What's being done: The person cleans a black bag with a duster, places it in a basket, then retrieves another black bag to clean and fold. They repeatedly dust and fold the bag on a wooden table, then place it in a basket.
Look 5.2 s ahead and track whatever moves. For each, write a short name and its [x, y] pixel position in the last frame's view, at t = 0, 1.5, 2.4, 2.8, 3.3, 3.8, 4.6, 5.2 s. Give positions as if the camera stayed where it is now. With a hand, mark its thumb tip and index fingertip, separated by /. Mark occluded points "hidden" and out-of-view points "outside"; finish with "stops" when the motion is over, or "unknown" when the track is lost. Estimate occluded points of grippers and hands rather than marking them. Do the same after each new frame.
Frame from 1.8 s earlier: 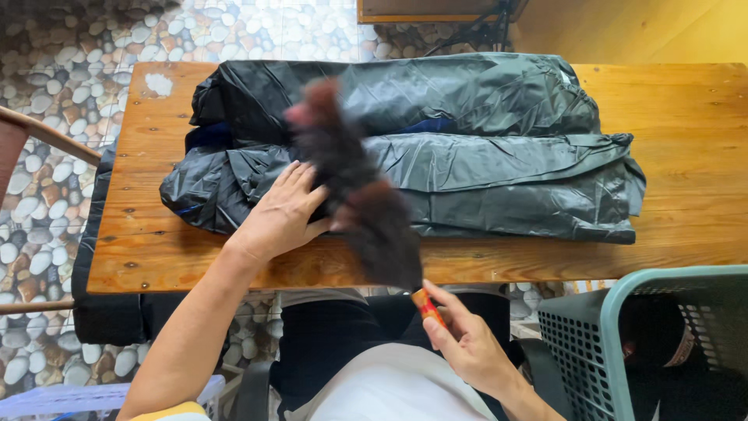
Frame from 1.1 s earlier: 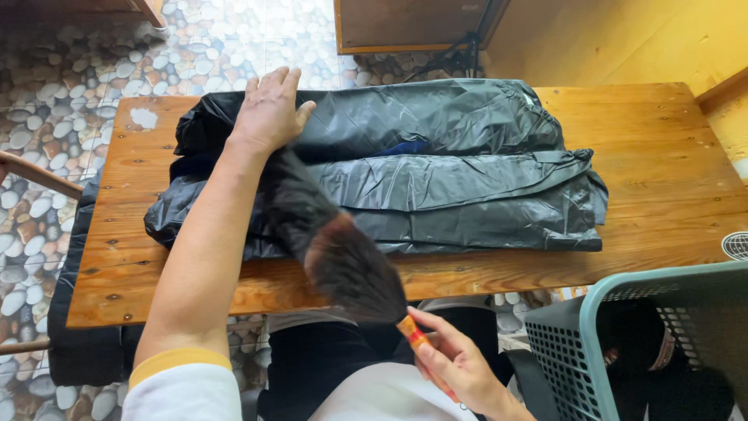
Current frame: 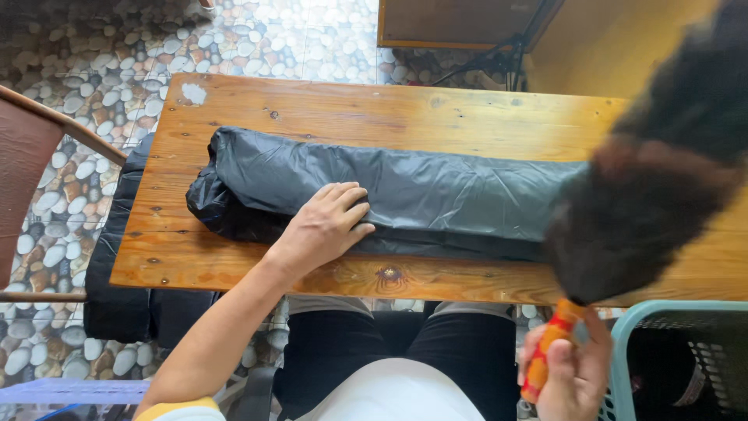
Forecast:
black waterproof fabric bag: [403, 201] [405, 196] [405, 196] [405, 200] [404, 204] [402, 202] [408, 214] [474, 207]
feather duster with orange handle: [637, 210] [602, 217] [705, 148] [692, 155] stops
left hand: [373, 225]/[363, 212] [266, 202]/[246, 197] [248, 158]/[210, 161] [243, 158]/[210, 151] [232, 169]/[233, 154] [222, 165]/[223, 147] [318, 235]/[320, 213] [322, 233]/[350, 168]
right hand: [561, 344]/[577, 305] [608, 257]/[607, 245] [676, 201]/[715, 201] [602, 177]/[643, 175] [609, 192]/[610, 188] [604, 192]/[609, 180] [361, 320]/[381, 226] [462, 242]/[466, 204]

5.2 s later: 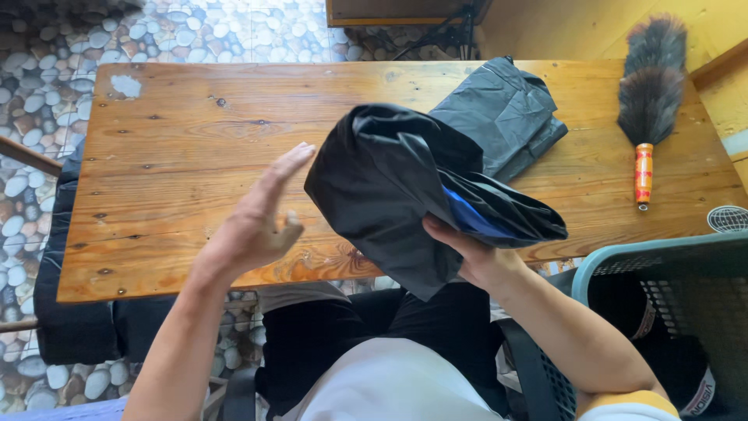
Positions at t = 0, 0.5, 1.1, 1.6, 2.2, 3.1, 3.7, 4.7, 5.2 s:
black waterproof fabric bag: [438, 175] [462, 243] [418, 171] [392, 174] [395, 156] [374, 152] [408, 157] stops
feather duster with orange handle: [650, 111] [650, 111] [650, 111] [650, 111] [650, 111] [584, 91] [229, 217] [625, 192] [380, 198]
left hand: [286, 219]/[307, 147] [377, 234]/[389, 218] [405, 220]/[374, 177] [279, 157]/[251, 133] [258, 124]/[242, 118] [215, 140]/[190, 137] [168, 123]/[169, 121] [229, 154]/[209, 135] [204, 137]/[202, 133]
right hand: [430, 211]/[430, 173] [543, 254]/[535, 260] [645, 95]/[605, 103] [518, 167]/[528, 123] [587, 121]/[606, 104] [618, 126]/[617, 136] [303, 304]/[297, 254] [561, 264]/[586, 244] [363, 307]/[376, 263]

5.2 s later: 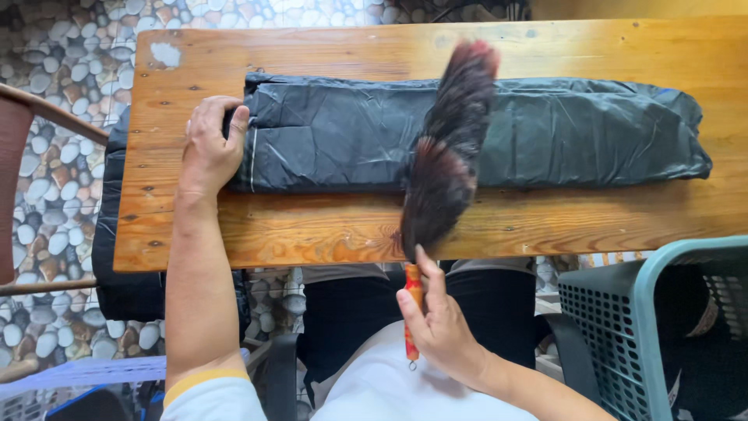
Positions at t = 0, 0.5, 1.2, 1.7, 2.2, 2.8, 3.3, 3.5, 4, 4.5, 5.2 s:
black waterproof fabric bag: [467, 134] [467, 134] [467, 134] [467, 134] [454, 140] [471, 122] [468, 141] [460, 150] stops
feather duster with orange handle: [438, 187] [303, 224] outside outside outside outside outside outside [615, 109] [388, 222] outside
left hand: [244, 111]/[242, 107] [208, 97]/[223, 95] [260, 123]/[235, 102] [278, 122]/[243, 106] [271, 119]/[241, 107] [264, 99]/[256, 76] [257, 152]/[270, 150] [244, 173]/[263, 143] [234, 161]/[255, 133] [237, 169]/[259, 127] [239, 167]/[269, 144]
right hand: [404, 295]/[418, 250] [370, 316]/[355, 271] [737, 178]/outside [734, 132]/outside [657, 128]/[661, 123] [701, 120]/[708, 88] [714, 139]/[704, 116] [741, 151]/outside [591, 182]/[611, 158] [450, 304]/[436, 263] [741, 150]/outside

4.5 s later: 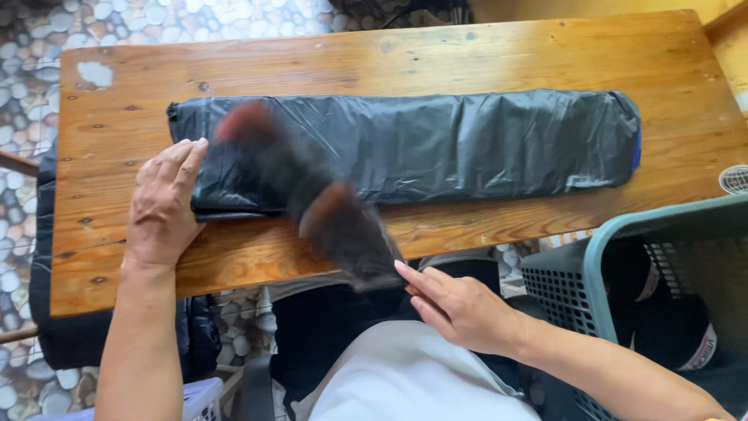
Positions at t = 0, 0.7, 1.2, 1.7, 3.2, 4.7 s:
black waterproof fabric bag: [409, 150] [409, 150] [413, 152] [366, 152] [388, 132] [384, 133]
feather duster with orange handle: [341, 228] [668, 84] [659, 85] stops
left hand: [184, 190]/[202, 144] [186, 187]/[215, 161] [198, 181]/[201, 151] [131, 192]/[138, 163] [299, 137]/[269, 101] [238, 113]/[224, 92]
right hand: [415, 302]/[398, 264] [658, 130]/[675, 118] [400, 244]/[403, 171] [475, 178]/[456, 143] [500, 91]/[508, 67] [559, 88]/[554, 73]

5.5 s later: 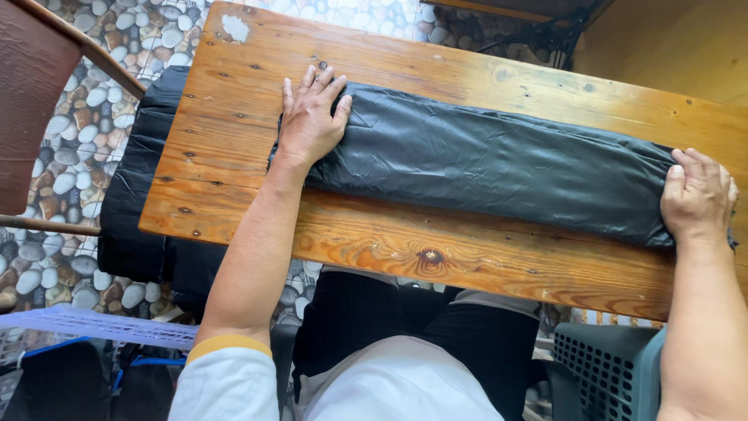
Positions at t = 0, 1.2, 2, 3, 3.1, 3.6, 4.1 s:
black waterproof fabric bag: [491, 161] [491, 161] [491, 161] [514, 165] [513, 166] [537, 172] [547, 173]
left hand: [350, 98]/[347, 80] [345, 95]/[338, 70] [290, 175]/[247, 168] [349, 168]/[323, 140] [351, 172]/[325, 142] [356, 191]/[365, 140] [365, 198]/[394, 160]
right hand: [675, 170]/[672, 153] [355, 140]/[361, 107] [353, 142]/[361, 110] [355, 144]/[361, 109] [355, 145]/[362, 109] [399, 117]/[385, 109] [403, 170]/[404, 132]

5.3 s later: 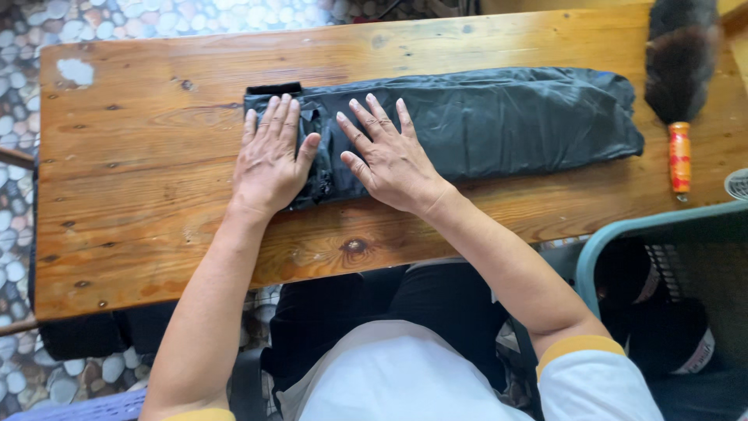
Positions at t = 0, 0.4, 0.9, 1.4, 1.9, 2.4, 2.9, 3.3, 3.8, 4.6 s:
left hand: [320, 140]/[297, 104] [319, 141]/[296, 104] [324, 141]/[298, 103] [327, 146]/[343, 117] [346, 154]/[340, 117] [344, 155]/[337, 118] [343, 158]/[337, 122] [346, 155]/[339, 118] stops
right hand: [341, 157]/[336, 117] [436, 124]/[437, 87] [528, 100]/[537, 72] [534, 96]/[536, 74] [661, 69]/[623, 55] [594, 49]/[604, 34] [352, 158]/[355, 119] [471, 119]/[478, 83] [542, 104]/[557, 74] [509, 90]/[525, 54]

